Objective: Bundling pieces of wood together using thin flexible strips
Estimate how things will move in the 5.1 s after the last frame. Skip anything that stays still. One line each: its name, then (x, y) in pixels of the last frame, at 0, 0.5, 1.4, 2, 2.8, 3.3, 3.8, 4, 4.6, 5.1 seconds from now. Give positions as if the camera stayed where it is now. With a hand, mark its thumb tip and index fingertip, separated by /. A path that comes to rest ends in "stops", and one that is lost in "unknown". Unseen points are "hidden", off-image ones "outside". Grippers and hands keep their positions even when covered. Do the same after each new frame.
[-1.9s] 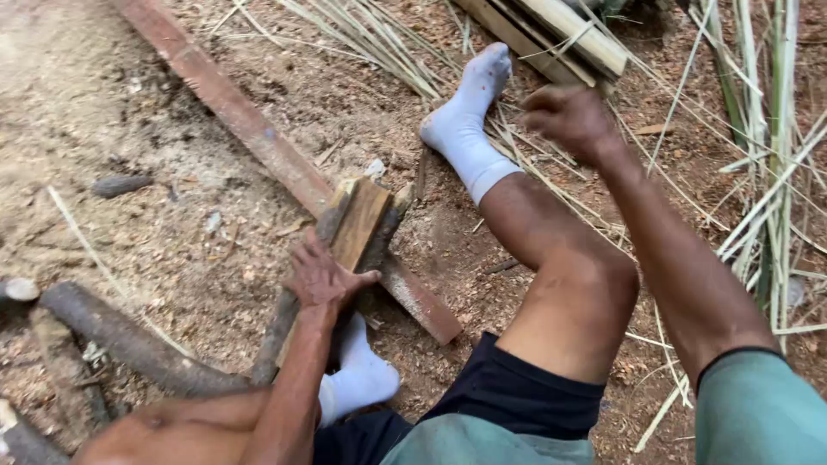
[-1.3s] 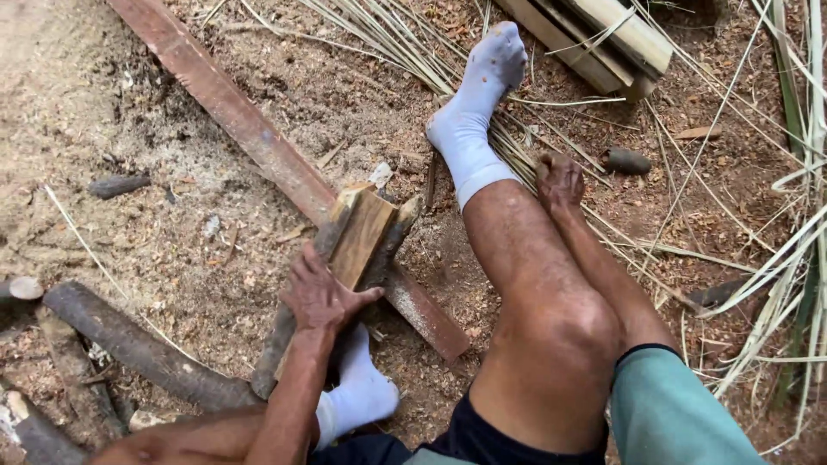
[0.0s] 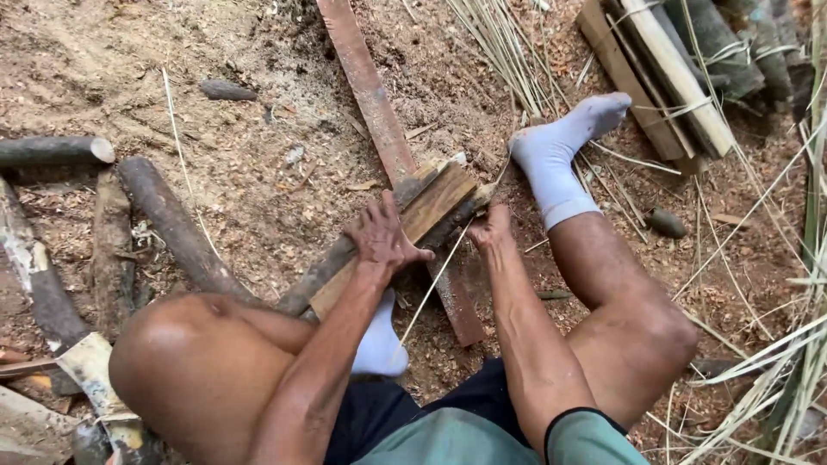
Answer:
bundle of firewood pieces: (381, 243) (391, 285) (382, 238) (385, 229) (378, 232) (380, 216) (382, 216) (384, 215) (390, 227) (390, 221)
thin pale binding strip: (452, 252) (456, 303) (467, 302) (431, 263) (403, 167) (430, 196) (425, 177) (406, 149) (423, 185) (432, 200)
left hand: (432, 256)/(385, 192) (435, 283)/(400, 237) (428, 259)/(393, 182) (422, 241)/(403, 174) (442, 214)/(402, 175) (443, 211)/(397, 163) (446, 206)/(397, 159) (445, 205)/(402, 160) (436, 206)/(411, 167) (423, 184)/(418, 170)
right hand: (483, 193)/(480, 194) (489, 236)/(486, 233) (449, 249)/(453, 252) (419, 232)/(428, 225) (404, 165)/(404, 153) (417, 122)/(424, 127) (392, 100)/(397, 114) (369, 131)/(376, 136) (450, 153)/(441, 160) (467, 163)/(459, 176)

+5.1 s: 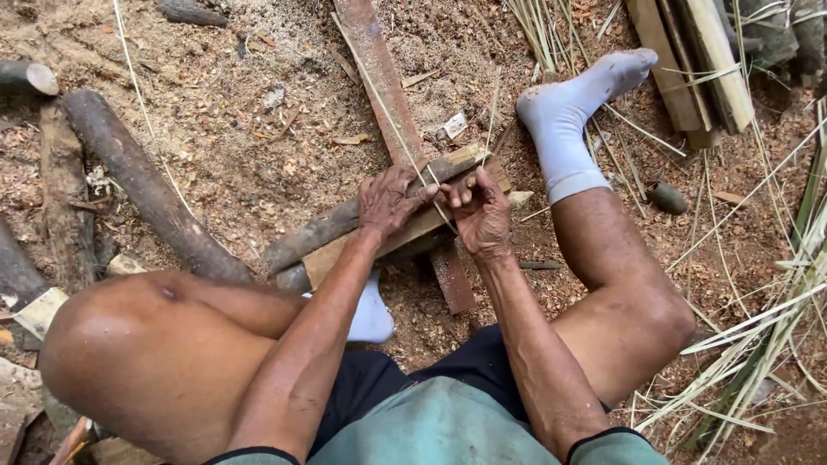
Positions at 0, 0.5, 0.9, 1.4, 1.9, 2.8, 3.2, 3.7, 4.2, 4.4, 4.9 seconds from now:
bundle of firewood pieces: (388, 222) (392, 226) (395, 220) (394, 220) (399, 228) (386, 242) (382, 242) (380, 235) (400, 213) (396, 227) (392, 229)
thin pale binding strip: (439, 207) (424, 193) (423, 187) (430, 186) (431, 202) (427, 217) (438, 227) (451, 233) (471, 204) (464, 218) (466, 217)
left hand: (430, 185)/(425, 165) (425, 174)/(418, 172) (390, 97)/(405, 119) (422, 118)/(410, 130) (432, 110)/(432, 131) (432, 214)/(431, 197) (439, 212)/(431, 202) (444, 204)/(438, 197) (459, 188)/(447, 172) (469, 200)/(459, 187) (464, 198)/(459, 188)
right hand: (486, 171)/(474, 186) (405, 216)/(404, 219) (412, 216)/(425, 232) (449, 205)/(451, 222) (403, 250)/(416, 256) (403, 256)/(416, 262) (441, 241)/(449, 254) (449, 275)/(489, 257) (470, 222)/(439, 181) (476, 205)/(471, 180) (499, 174)/(503, 177)

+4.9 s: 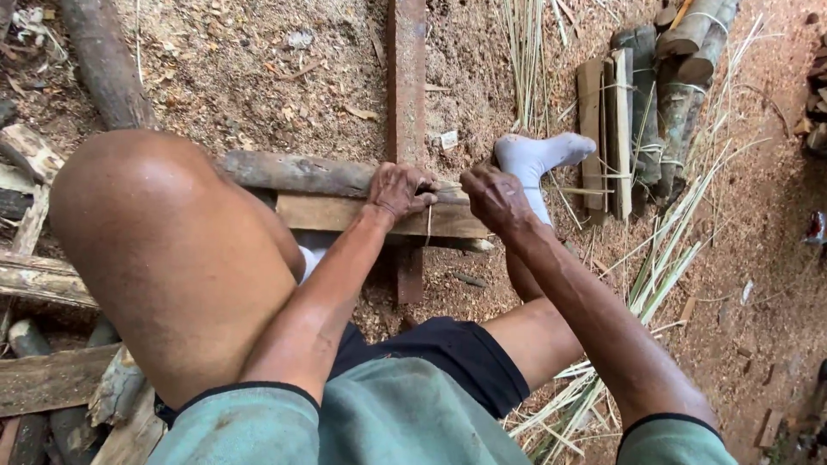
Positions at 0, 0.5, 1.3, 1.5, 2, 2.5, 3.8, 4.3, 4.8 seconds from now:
left hand: (433, 197)/(430, 187) (434, 193)/(430, 182) (432, 192)/(430, 181) (432, 192)/(433, 183) (433, 189)/(431, 180) (430, 190)/(429, 181) (429, 191)/(426, 179) (427, 190)/(427, 181) (418, 174)/(420, 175)
right hand: (470, 186)/(473, 190) (457, 165)/(458, 163) (458, 164)/(467, 166) (466, 187)/(473, 184) (449, 151)/(458, 154) (443, 211)/(450, 219) (436, 151)/(440, 148) (462, 215)/(467, 206) (423, 181)/(422, 176)

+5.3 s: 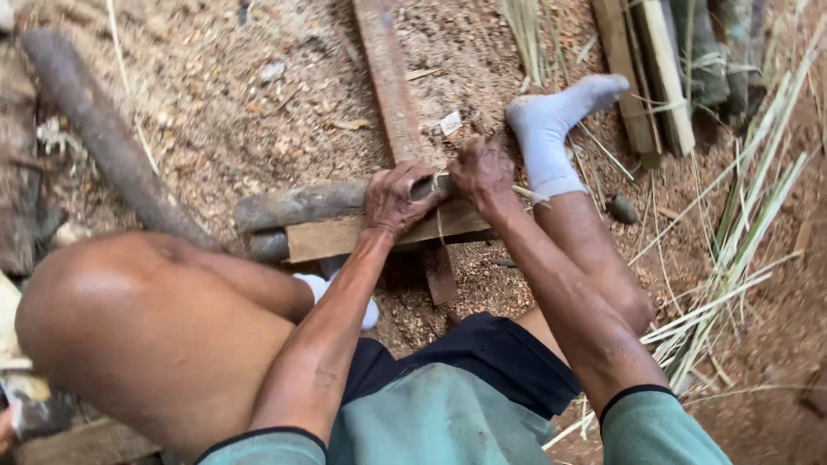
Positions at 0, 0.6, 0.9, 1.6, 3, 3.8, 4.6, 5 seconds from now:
thin pale binding strip: (438, 207) (455, 233) (456, 236) (435, 224) (428, 222) (424, 222) (414, 229) (419, 220)
left hand: (443, 192)/(431, 172) (444, 212)/(453, 206) (449, 217)/(451, 206) (441, 189)/(434, 186) (445, 185)/(438, 185) (450, 185)/(443, 185) (442, 191)/(437, 179) (432, 193)/(439, 188)
right hand: (454, 162)/(459, 161) (467, 257)/(469, 255) (491, 284)/(489, 283) (449, 216)/(450, 210) (445, 214)/(444, 207) (460, 196)/(456, 200) (431, 209)/(434, 200) (408, 240)/(395, 245)

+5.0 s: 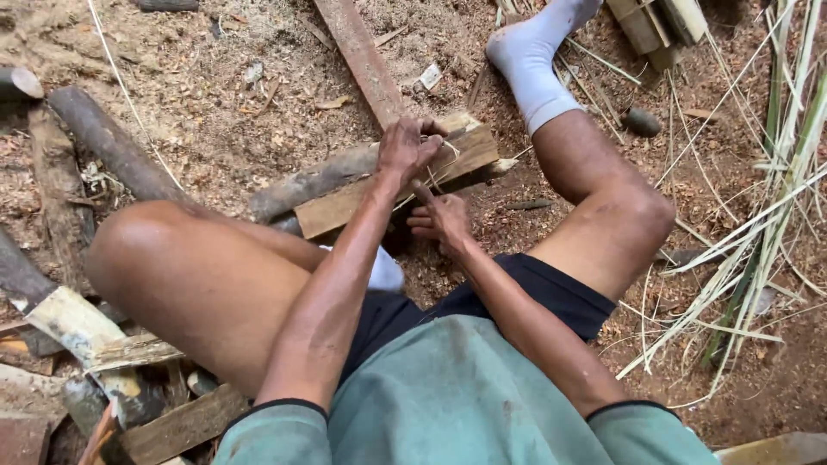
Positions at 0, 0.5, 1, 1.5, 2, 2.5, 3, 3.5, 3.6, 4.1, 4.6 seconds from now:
thin pale binding strip: (434, 171) (436, 179) (435, 185) (445, 203) (466, 184) (461, 182) (458, 184) (460, 184) (458, 184) (452, 183) (445, 189)
left hand: (437, 140)/(444, 135) (441, 140)/(449, 143) (426, 203)/(452, 144) (428, 200)/(433, 165) (460, 196)/(455, 180) (455, 186)/(449, 176) (451, 183)/(450, 166) (452, 182)/(448, 178) stops
right hand: (428, 192)/(421, 203) (420, 207)/(425, 206) (460, 216)/(458, 216) (457, 247)/(455, 244) (492, 188)/(491, 189) (477, 184)/(474, 182) (465, 188)/(468, 180) (469, 184)/(474, 174) (462, 185)/(467, 177) (462, 188)/(464, 179) (456, 196)/(454, 191)

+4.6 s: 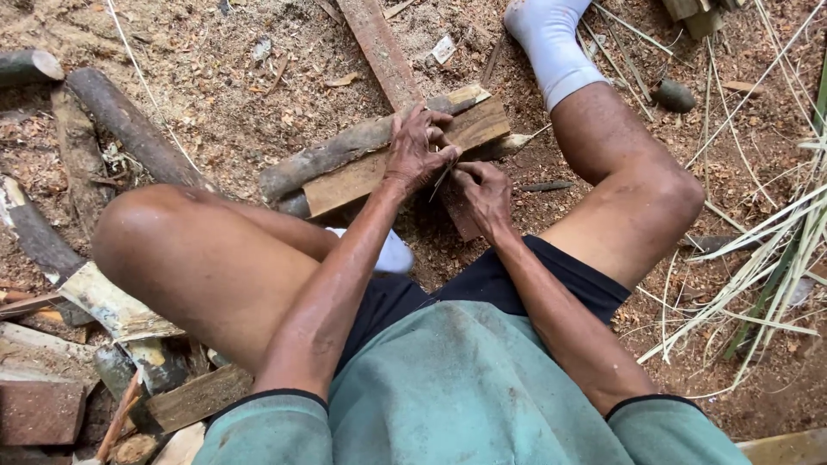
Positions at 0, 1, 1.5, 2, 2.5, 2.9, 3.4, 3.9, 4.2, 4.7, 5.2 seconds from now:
bundle of firewood pieces: (385, 155) (382, 164) (370, 167) (368, 159) (359, 136) (383, 59) (561, 133) (408, 169) (403, 158) (407, 181) (402, 178)
thin pale binding strip: (450, 165) (441, 185) (427, 140) (436, 156) (436, 116) (401, 215) (388, 251) hidden hidden hidden hidden
left hand: (460, 152)/(453, 152) (464, 162)/(450, 149) (430, 147)/(419, 148) (332, 185)/(359, 207) (285, 143)/(330, 139) (332, 41)/(371, 36) (556, 40)/(521, 41) (424, 103)/(404, 115) (395, 119)/(396, 117) (418, 142)/(398, 155) (409, 144)/(394, 145)
right hand: (461, 173)/(458, 168) (447, 216)/(446, 207) (450, 205)/(453, 204) (287, 95)/(318, 98) (326, 132)/(349, 107) (360, 88)/(428, 55) (543, 175)/(577, 137) (390, 164)/(419, 168) (372, 134)/(411, 158) (389, 179)/(412, 200) (433, 110)/(460, 87)

